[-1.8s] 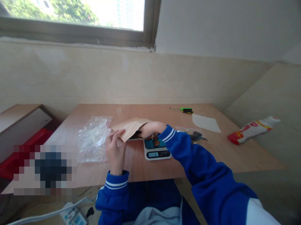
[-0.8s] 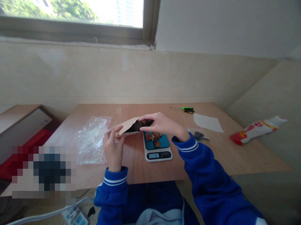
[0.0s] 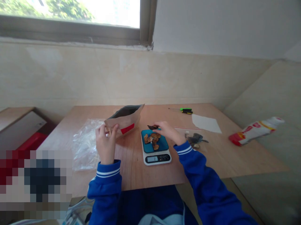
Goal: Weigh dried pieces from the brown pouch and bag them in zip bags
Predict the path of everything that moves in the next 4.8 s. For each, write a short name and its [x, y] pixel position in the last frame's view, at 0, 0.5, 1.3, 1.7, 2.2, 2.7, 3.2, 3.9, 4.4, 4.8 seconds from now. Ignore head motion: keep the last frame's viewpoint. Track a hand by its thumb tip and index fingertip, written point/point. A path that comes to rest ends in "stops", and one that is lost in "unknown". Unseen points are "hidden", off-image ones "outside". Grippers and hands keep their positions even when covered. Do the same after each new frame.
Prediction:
dark brown dried pieces: [153, 128] [148, 132] stops
left hand: [118, 126]/[111, 125] [118, 127]/[111, 125] [117, 125]/[110, 125] [115, 123]/[107, 123] [114, 124]/[108, 123] [115, 125]/[109, 123] [115, 125]/[108, 122] [120, 130]/[114, 125] [122, 133]/[117, 127] [121, 132]/[116, 127]
right hand: [154, 131]/[151, 128] [149, 132]/[147, 132] [166, 141]/[168, 133] [171, 141]/[169, 135] [170, 142]/[166, 137] [161, 145]/[159, 139] [168, 133]/[164, 128] [132, 117]/[127, 122] unknown

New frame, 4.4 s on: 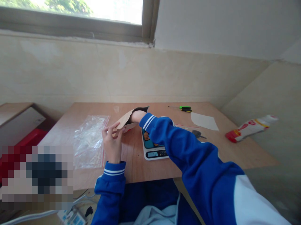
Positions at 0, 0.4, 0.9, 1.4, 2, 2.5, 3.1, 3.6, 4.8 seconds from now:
brown paper pouch with red label: [125, 121] [125, 121] [127, 121] [128, 117] [126, 114] [126, 115] [124, 113] stops
tan dried piece: [163, 138] [163, 138] [163, 138] [163, 138] [163, 138] [163, 138] [163, 138] [163, 139] [182, 149]
dark dried piece: hidden hidden [140, 114] [153, 106] [158, 127] [163, 126] [165, 129] [162, 129] [162, 129]
left hand: [124, 129]/[119, 123] [122, 128]/[118, 123] [122, 129]/[118, 123] [120, 127]/[115, 121] [117, 121]/[111, 121] [117, 122]/[111, 120] [116, 120]/[109, 118] [114, 120]/[103, 115] [102, 143]/[97, 146]

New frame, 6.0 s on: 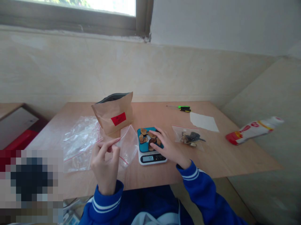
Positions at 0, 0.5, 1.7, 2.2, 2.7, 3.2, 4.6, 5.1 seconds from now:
clear zip bag with red seal: [126, 145] [130, 145] [136, 145] [123, 142] [124, 142] [133, 149] [146, 149] [147, 153]
dark brown dried pieces: [143, 132] [143, 132] [143, 132] [143, 132] [143, 134] [133, 143] hidden hidden
bunch of brown dried pieces: [153, 140] [150, 140] [137, 133] [124, 140] [124, 141] [134, 147] [146, 152] [148, 156]
left hand: [114, 145]/[118, 139] [117, 139]/[121, 141] [123, 136]/[126, 139] [109, 138]/[113, 140] [109, 139]/[112, 141] [122, 135]/[125, 139] [128, 144]/[134, 141] [127, 143]/[129, 145]
right hand: [151, 145]/[148, 133] [152, 138]/[148, 135] [128, 129]/[129, 134] [142, 130]/[139, 125] [144, 137]/[141, 136] [137, 138]/[129, 136] [156, 136]/[166, 128] [165, 145]/[163, 145]

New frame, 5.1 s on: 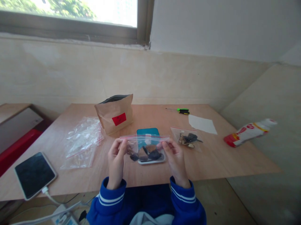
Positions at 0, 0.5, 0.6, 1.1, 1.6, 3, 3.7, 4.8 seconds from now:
clear zip bag with red seal: [145, 150] [145, 153] [146, 154] [143, 152] [142, 155] [143, 159] [139, 154] [136, 154]
bunch of brown dried pieces: [146, 154] [146, 158] [146, 158] [144, 157] [143, 160] [143, 161] [139, 156] [136, 157]
left hand: [126, 140]/[129, 143] [126, 144]/[128, 146] [126, 145]/[127, 147] [125, 144]/[127, 147] [122, 145]/[124, 148] [137, 155]/[141, 153] [127, 148]/[128, 148] [112, 143]/[115, 146]
right hand: [162, 142]/[160, 143] [168, 144]/[165, 144] [168, 144]/[165, 144] [166, 143]/[162, 143] [165, 143]/[162, 147] [147, 147]/[141, 152] [145, 146]/[142, 147] [154, 148]/[149, 149]

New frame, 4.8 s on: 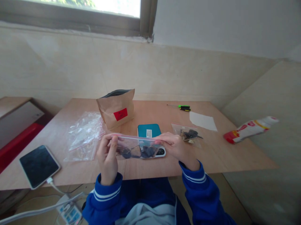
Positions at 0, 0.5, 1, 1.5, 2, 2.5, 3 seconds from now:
brown paper pouch with red label: [117, 109] [117, 109] [117, 109] [118, 107] [124, 108] [116, 107] [116, 107]
clear zip bag with red seal: [138, 148] [172, 126] stops
tan dried piece: [174, 148] [174, 148] [174, 148] [174, 147] [138, 100] hidden hidden
bunch of brown dried pieces: [138, 151] [173, 131] [173, 124] stops
left hand: [115, 137]/[118, 140] [118, 134]/[124, 130] [113, 134]/[119, 135] [113, 110]/[112, 100] [119, 113]/[123, 109] [107, 119]/[105, 109] [98, 132]/[95, 127]
right hand: [156, 143]/[151, 143] [184, 125]/[182, 125] [184, 134]/[182, 132] [174, 148]/[169, 147] [138, 104]/[131, 98] [144, 109]/[137, 107] [158, 133]/[152, 135]

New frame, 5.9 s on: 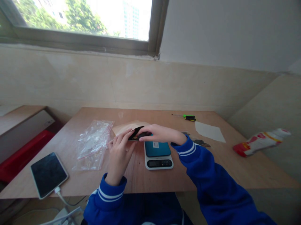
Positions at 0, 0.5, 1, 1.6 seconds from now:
brown paper pouch with red label: [128, 129] [130, 129] [131, 129] [134, 124]
pale and dark dried pieces: hidden [138, 133] [138, 133] [162, 130]
left hand: [134, 141]/[134, 131] [134, 138]/[134, 129] [134, 138]/[134, 128] [131, 129]/[130, 122]
right hand: [139, 140]/[135, 139] [142, 138]/[141, 134] [141, 139]/[141, 136] [161, 133]/[163, 133]

